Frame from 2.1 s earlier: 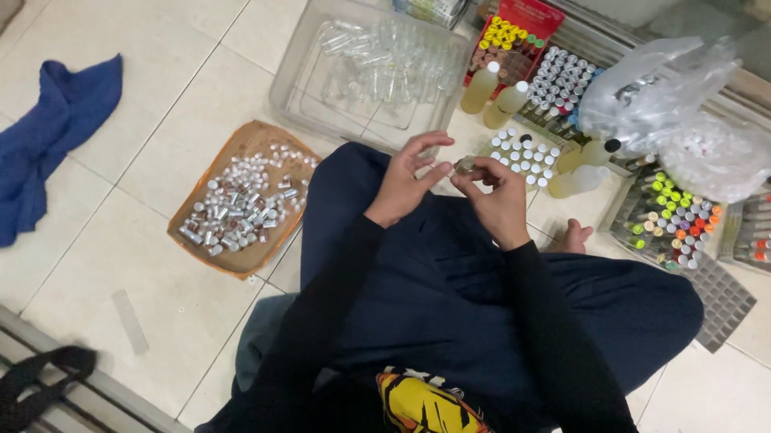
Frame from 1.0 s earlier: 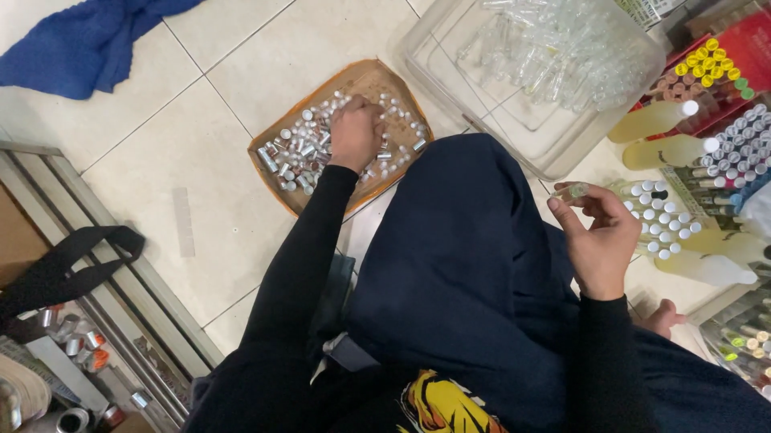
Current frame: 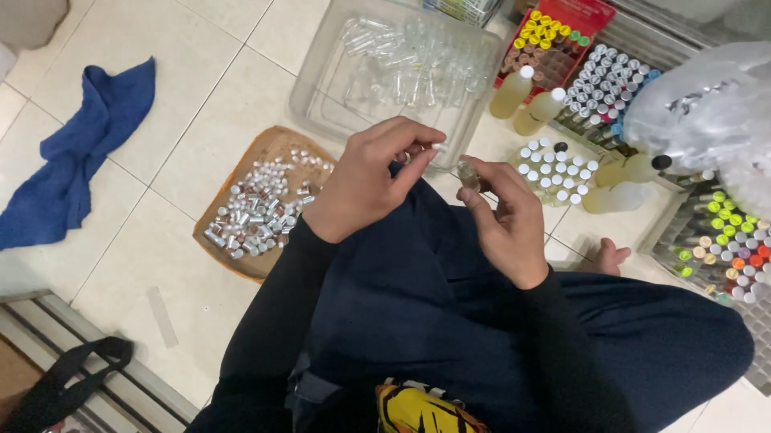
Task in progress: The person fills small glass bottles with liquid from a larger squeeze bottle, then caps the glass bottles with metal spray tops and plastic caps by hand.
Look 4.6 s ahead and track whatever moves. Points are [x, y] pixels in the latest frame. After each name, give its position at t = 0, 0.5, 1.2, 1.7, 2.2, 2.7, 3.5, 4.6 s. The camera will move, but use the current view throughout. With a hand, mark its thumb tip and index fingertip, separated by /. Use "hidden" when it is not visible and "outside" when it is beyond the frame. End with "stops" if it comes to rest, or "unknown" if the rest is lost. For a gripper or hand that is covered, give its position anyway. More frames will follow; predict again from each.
small glass bottle: [469, 176] [491, 178] [505, 178] [507, 178] [507, 181] [520, 183] [577, 187] [506, 116]
small white roller plug: [436, 146] [487, 163] [505, 169] [505, 171] [504, 174] [537, 175] [590, 177] [513, 103]
left hand: [432, 151]/[442, 138] [481, 162]/[500, 152] [472, 146]/[510, 166] [465, 147]/[508, 164] [478, 145]/[503, 177] [510, 153]/[516, 185] [539, 160]/[553, 149] [512, 113]/[520, 106]
right hand: [462, 187]/[466, 156] [487, 187]/[488, 156] [511, 187]/[498, 162] [514, 183]/[499, 163] [512, 186]/[498, 167] [526, 186]/[511, 166] [620, 162]/[562, 209] [689, 118]/[685, 118]

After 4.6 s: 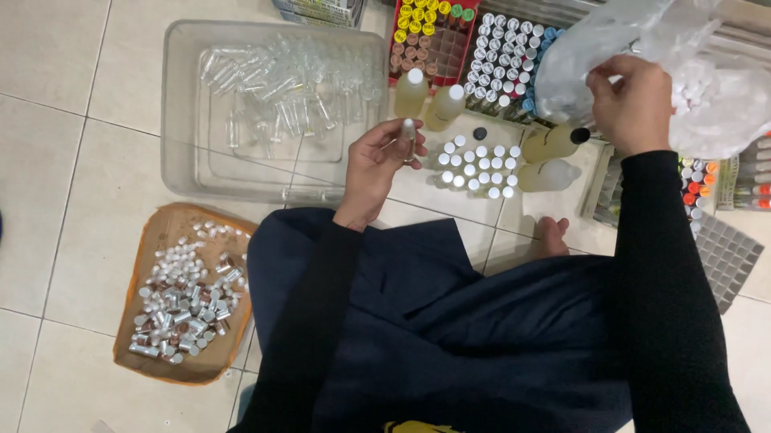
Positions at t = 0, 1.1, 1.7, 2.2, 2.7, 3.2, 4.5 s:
small glass bottle: [406, 141] [415, 144] [426, 153] [421, 156] stops
small white roller plug: [408, 124] [427, 139] [444, 148] hidden hidden hidden hidden
silver metal cap: hidden hidden [483, 133] [453, 150] [455, 153] [455, 156] [450, 156]
left hand: [410, 138]/[418, 122] [399, 132]/[419, 136] [430, 144]/[433, 140] [437, 147]/[437, 142] [441, 153]/[438, 145] [442, 155]/[439, 147] [440, 156]/[436, 151]
right hand: [593, 76]/[589, 76] [621, 62]/[619, 53] [494, 138]/[490, 115] [463, 150]/[456, 137] [476, 139]/[462, 137] [475, 138]/[462, 169] [455, 151]/[452, 160]

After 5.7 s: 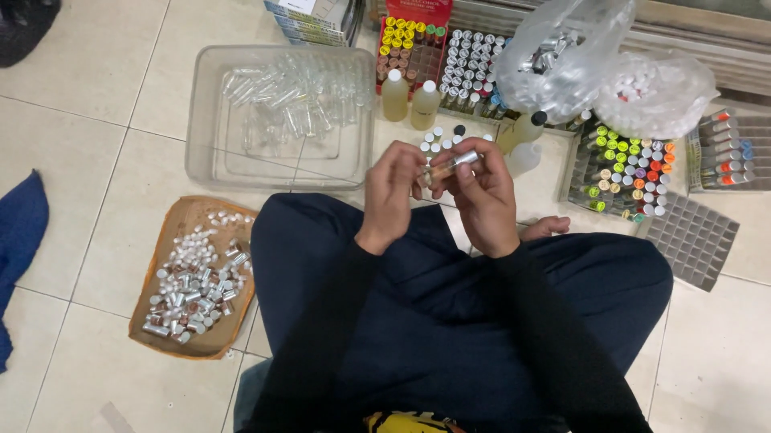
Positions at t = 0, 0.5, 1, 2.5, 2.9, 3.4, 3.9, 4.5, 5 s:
small glass bottle: [438, 172] [510, 137] [506, 138] [402, 202] [420, 187] [484, 174] [499, 180] [507, 172] [427, 185]
silver metal cap: [466, 159] [545, 130] [541, 133] [426, 196] [445, 180] [530, 171] [542, 185] [556, 178] [451, 177]
left hand: [407, 152]/[426, 163] [405, 175]/[409, 188] [322, 229]/[291, 211] [339, 151]/[392, 85] [378, 141]/[429, 89] [371, 138]/[420, 90] [373, 124]/[420, 77] [362, 132]/[401, 83] [366, 129]/[408, 74]
right hand: [462, 162]/[458, 145] [544, 128]/[541, 116] [540, 128]/[539, 118] [405, 204]/[424, 175] [424, 188]/[451, 158] [483, 172]/[532, 138] [514, 182]/[550, 152] [506, 176]/[552, 145] [426, 187]/[445, 156]

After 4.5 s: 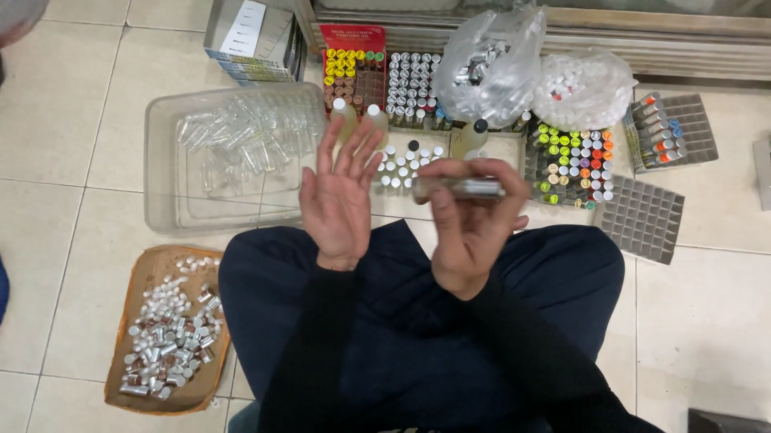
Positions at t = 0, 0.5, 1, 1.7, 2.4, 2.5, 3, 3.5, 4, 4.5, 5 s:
small glass bottle: [440, 188] [374, 208] [415, 184] [413, 182] [419, 184] [475, 179] [375, 205] [465, 169] [371, 208] [443, 171] [365, 214]
silver metal cap: [484, 188] [396, 197] [451, 176] [449, 174] [456, 175] [521, 183] [398, 194] [511, 167] [391, 197] [485, 161] [385, 201]
left hand: [303, 167]/[338, 115] [306, 164]/[341, 107] [311, 168]/[351, 115] [324, 171]/[363, 123] [307, 170]/[341, 113] [289, 169]/[316, 113] [330, 171]/[372, 121] [297, 175]/[336, 131] [329, 179]/[375, 137] [295, 180]/[336, 138] [322, 180]/[364, 134]
right hand: [440, 191]/[475, 158] [374, 210]/[387, 178] [413, 187]/[438, 147] [420, 181]/[440, 145] [423, 183]/[445, 147] [489, 178]/[526, 151] [375, 207]/[391, 179] [478, 166]/[507, 143] [366, 211]/[389, 181] [456, 166]/[476, 135] [363, 217]/[380, 186]

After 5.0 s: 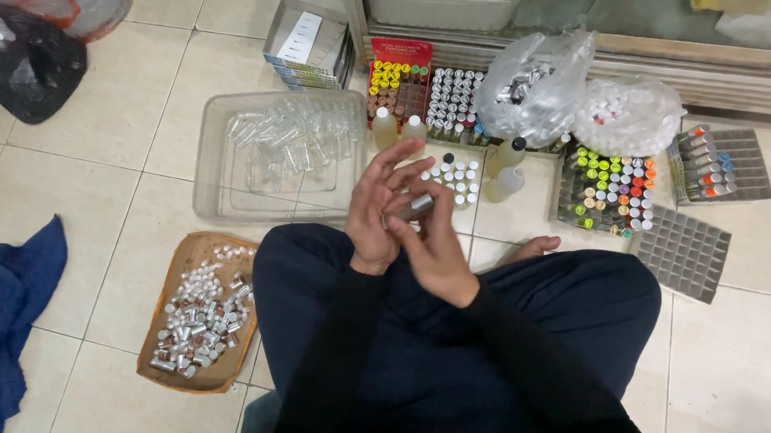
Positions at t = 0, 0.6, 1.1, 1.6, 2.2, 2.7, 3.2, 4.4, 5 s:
small glass bottle: [401, 214] [417, 206] [456, 182] [398, 217] [405, 213] [441, 196] [392, 219] [466, 198] [451, 198]
silver metal cap: [422, 203] [447, 200] [493, 172] [419, 209] [433, 207] [479, 189] [417, 212] [510, 197] [492, 192]
left hand: [365, 177]/[408, 138] [352, 170]/[388, 123] [342, 180]/[375, 135] [374, 184]/[404, 130] [352, 173]/[379, 113] [348, 178]/[368, 121] [363, 184]/[386, 119] [319, 180]/[349, 127] [319, 183]/[352, 128]
right hand: [398, 217]/[418, 189] [424, 203]/[433, 186] [455, 182]/[478, 157] [396, 222]/[417, 197] [415, 214]/[422, 191] [448, 196]/[465, 169] [398, 223]/[419, 190] [473, 200]/[501, 174] [457, 199]/[476, 172]

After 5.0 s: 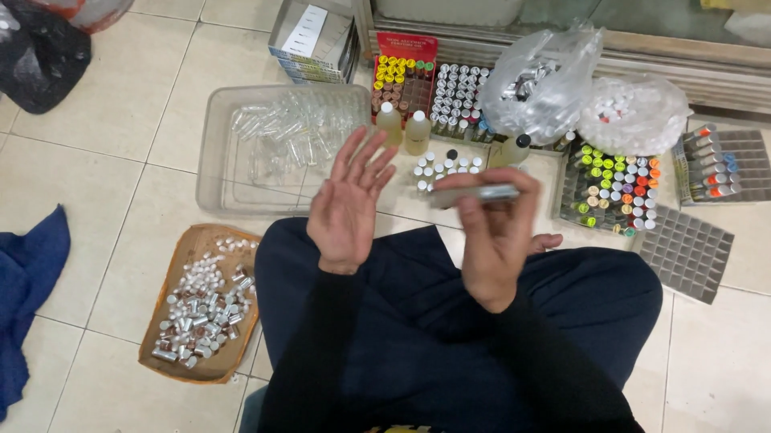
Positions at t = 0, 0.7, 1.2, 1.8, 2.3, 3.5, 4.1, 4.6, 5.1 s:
small glass bottle: [457, 197] [467, 206] [395, 220] [384, 226] [457, 210] [427, 210] [411, 215] [384, 232] [435, 202]
silver metal cap: [498, 192] [508, 215] [422, 210] [406, 221] [498, 221] [463, 202] [445, 204] [408, 226] [473, 197]
left hand: [326, 179]/[360, 126] [328, 181]/[352, 126] [340, 183]/[371, 128] [346, 185]/[367, 118] [317, 180]/[353, 128] [332, 191]/[374, 146] [335, 186]/[384, 147] [348, 184]/[394, 132] [326, 186]/[346, 136]
right hand: [463, 199]/[482, 173] [469, 205]/[502, 190] [400, 219]/[413, 198] [381, 236]/[400, 212] [398, 231]/[418, 208] [425, 212]/[445, 187] [408, 218]/[430, 190] [379, 240]/[401, 217] [434, 200]/[459, 180]

